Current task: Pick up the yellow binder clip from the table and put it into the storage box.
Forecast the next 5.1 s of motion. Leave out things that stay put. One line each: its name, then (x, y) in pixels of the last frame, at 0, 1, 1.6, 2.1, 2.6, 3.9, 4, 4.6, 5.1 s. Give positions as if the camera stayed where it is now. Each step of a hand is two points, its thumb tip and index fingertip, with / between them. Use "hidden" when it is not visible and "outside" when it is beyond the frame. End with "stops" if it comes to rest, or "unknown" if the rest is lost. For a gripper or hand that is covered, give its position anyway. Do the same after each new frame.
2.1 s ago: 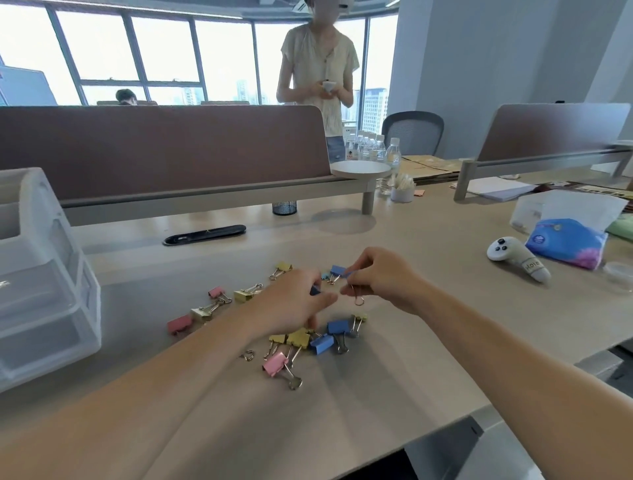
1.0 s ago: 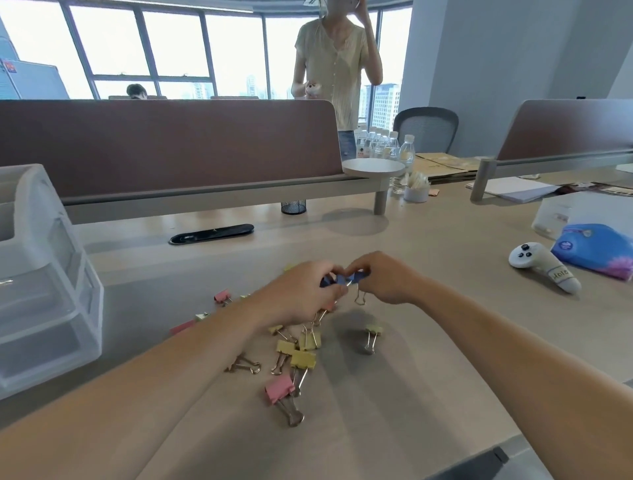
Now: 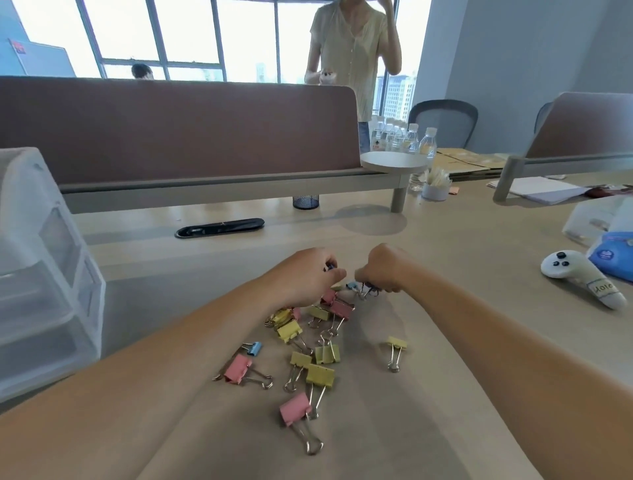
blue binder clip: (370, 288) outside hidden hidden hidden hidden hidden hidden hidden
yellow binder clip: (212, 324) (212, 324) (212, 324) (212, 324) (212, 324) (244, 280) (255, 283) hidden hidden
left hand: (346, 265)/(338, 269) outside outside outside (167, 262)/(165, 266) (244, 287)/(237, 293) (253, 286)/(257, 290) (286, 325)/(276, 308) (262, 312)/(266, 312)
right hand: (362, 275)/(377, 283) outside outside outside (197, 241)/(193, 247) (278, 266)/(279, 258) (289, 271)/(282, 268) (290, 313)/(290, 301) (294, 312)/(297, 314)

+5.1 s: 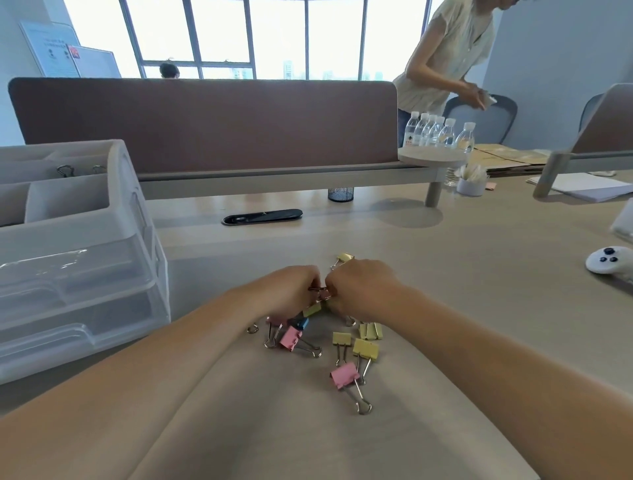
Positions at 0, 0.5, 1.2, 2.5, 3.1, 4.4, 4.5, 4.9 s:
yellow binder clip: (331, 305) hidden hidden (88, 139) (71, 123) hidden hidden hidden
yellow binder clip: (341, 339) (341, 339) (341, 339) (51, 137) (32, 115) hidden hidden hidden
left hand: (309, 292)/(312, 292) (311, 301)/(312, 300) (309, 267)/(305, 281) outside/(22, 109) (19, 137)/(21, 138) outside outside (70, 146)/(73, 154)
right hand: (339, 292)/(342, 295) (330, 301)/(340, 288) (332, 312)/(343, 308) (54, 127)/(78, 130) (55, 107)/(59, 107) outside/(6, 138) (3, 124)/(2, 133) (108, 146)/(103, 156)

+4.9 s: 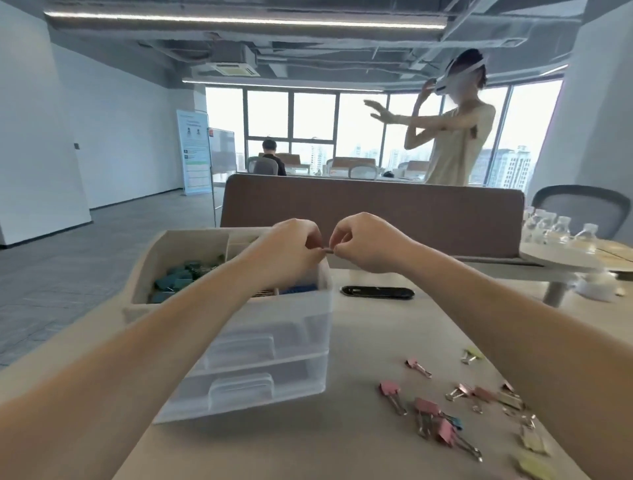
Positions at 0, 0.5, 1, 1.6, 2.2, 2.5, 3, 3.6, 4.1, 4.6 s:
yellow binder clip: (473, 353) (473, 353) (473, 353) (473, 353) (473, 353) (473, 353) (475, 352) (478, 350) (471, 344) (366, 252)
small yellow binder clip: hidden hidden hidden (523, 377) (523, 377) (523, 377) (523, 377) (505, 363) (495, 338) (389, 258)
left hand: (325, 247)/(322, 251) (505, 374)/(494, 371) (519, 397)/(518, 402) (554, 426)/(540, 422) (546, 447)/(527, 446) (554, 472)/(539, 454) (502, 361)/(504, 365) (482, 355)/(464, 347) (476, 348)/(466, 342) (366, 253)/(360, 246)
right hand: (338, 246)/(331, 251) (519, 370)/(508, 369) (513, 393)/(512, 398) (609, 412)/(624, 417) (590, 445)/(614, 455) (604, 452)/(603, 447) (536, 370)/(543, 377) (503, 370)/(523, 372) (486, 343)/(509, 354) (383, 261)/(397, 274)

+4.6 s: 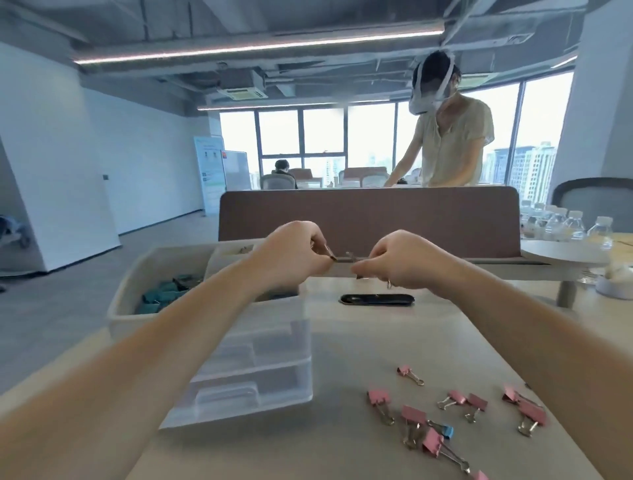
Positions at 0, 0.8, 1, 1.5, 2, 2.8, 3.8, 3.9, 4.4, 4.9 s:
yellow binder clip: (334, 257) (240, 225) hidden hidden hidden hidden hidden hidden hidden hidden
pink binder clip: (413, 416) (413, 416) (413, 416) (413, 416) (413, 416) (413, 416) (413, 416) (407, 411) (435, 373) (446, 399)
left hand: (331, 257)/(326, 252) (244, 242)/(239, 242) (233, 240)/(229, 229) (242, 238)/(237, 230) (231, 245)/(232, 242) (252, 230)/(249, 231) (372, 399)/(397, 395) (375, 399)/(394, 398) (385, 366)/(391, 366) (409, 375)/(406, 372)
right hand: (348, 265)/(366, 278) (242, 231)/(258, 238) (233, 241)/(249, 241) (239, 244)/(256, 246) (233, 246)/(240, 248) (263, 230)/(256, 233) (399, 407)/(402, 392) (402, 407)/(396, 401) (445, 365)/(425, 367) (449, 394)/(435, 378)

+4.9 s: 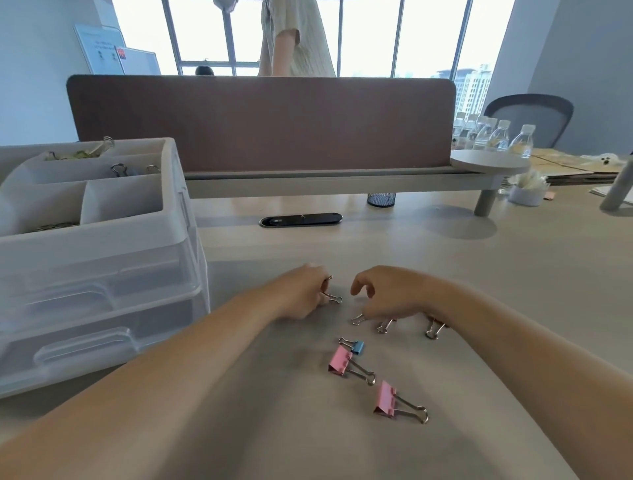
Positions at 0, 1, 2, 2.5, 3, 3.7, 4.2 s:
large pink binder clip: (386, 398) (386, 398) (311, 266) (162, 102) (154, 128) hidden hidden
large pink binder clip: (340, 360) (340, 360) (259, 252) (120, 98) hidden hidden hidden
pink binder clip: (361, 315) (377, 312) hidden hidden hidden hidden hidden
small pink binder clip: (325, 295) (341, 321) hidden hidden hidden hidden hidden
left hand: (325, 295)/(322, 292) (328, 329)/(336, 332) (262, 263)/(246, 269) (110, 109)/(100, 110) (109, 145)/(119, 139) (101, 104)/(115, 103) (340, 239)/(343, 237)
right hand: (364, 309)/(352, 294) (386, 317)/(381, 314) (294, 294)/(305, 281) (125, 88)/(152, 107) (116, 117)/(146, 125) (148, 117)/(140, 118) (373, 237)/(367, 242)

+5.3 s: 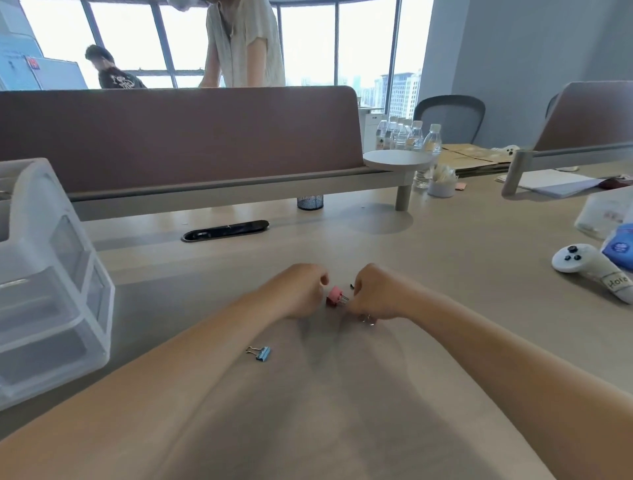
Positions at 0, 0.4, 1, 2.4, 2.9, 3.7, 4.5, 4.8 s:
pink binder clip: (335, 296) (334, 298) (301, 295) (251, 289) (206, 320) (58, 208) hidden hidden
pink binder clip: (367, 315) (354, 304) (335, 288) hidden hidden hidden outside outside
small light blue binder clip: (354, 288) (354, 288) (328, 280) hidden hidden hidden hidden hidden
small light blue binder clip: (263, 353) (263, 353) (263, 353) (263, 353) (258, 351) (137, 251) hidden hidden
left hand: (317, 283)/(325, 279) (338, 303)/(331, 296) (304, 290)/(317, 289) (256, 303)/(261, 310) (208, 336)/(212, 340) (53, 231)/(67, 236) outside/(9, 167) outside/(1, 156)
right hand: (352, 305)/(362, 312) (361, 275)/(361, 280) (323, 279)/(327, 275) (297, 328)/(290, 330) (260, 356)/(267, 350) (138, 256)/(142, 249) (16, 149)/(12, 144) (12, 153)/(7, 146)

